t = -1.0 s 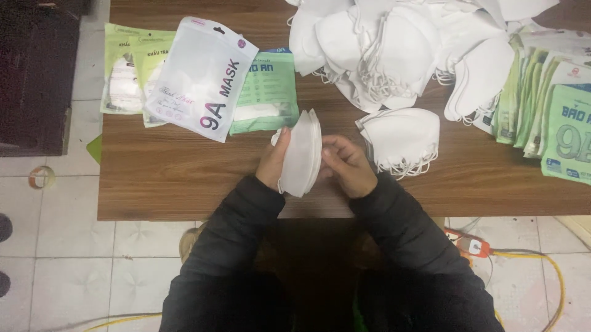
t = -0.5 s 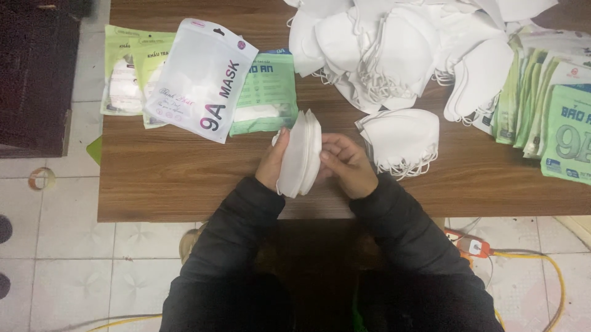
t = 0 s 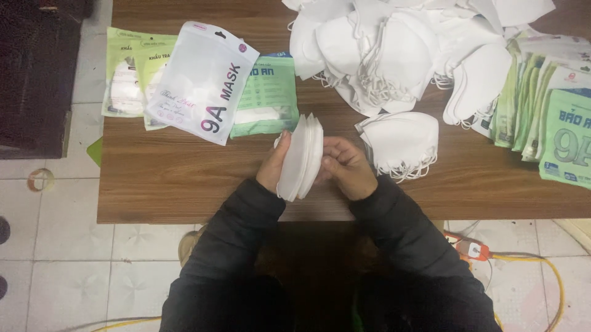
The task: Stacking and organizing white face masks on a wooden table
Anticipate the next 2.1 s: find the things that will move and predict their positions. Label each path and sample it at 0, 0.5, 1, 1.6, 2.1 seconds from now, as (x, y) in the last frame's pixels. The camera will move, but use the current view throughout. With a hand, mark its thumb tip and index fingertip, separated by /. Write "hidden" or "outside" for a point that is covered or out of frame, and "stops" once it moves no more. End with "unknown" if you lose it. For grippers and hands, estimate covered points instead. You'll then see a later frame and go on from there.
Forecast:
right hand: (323, 159)/(317, 143) (322, 158)/(319, 149) (321, 156)/(328, 124) (328, 151)/(324, 142) (329, 148)/(324, 139)

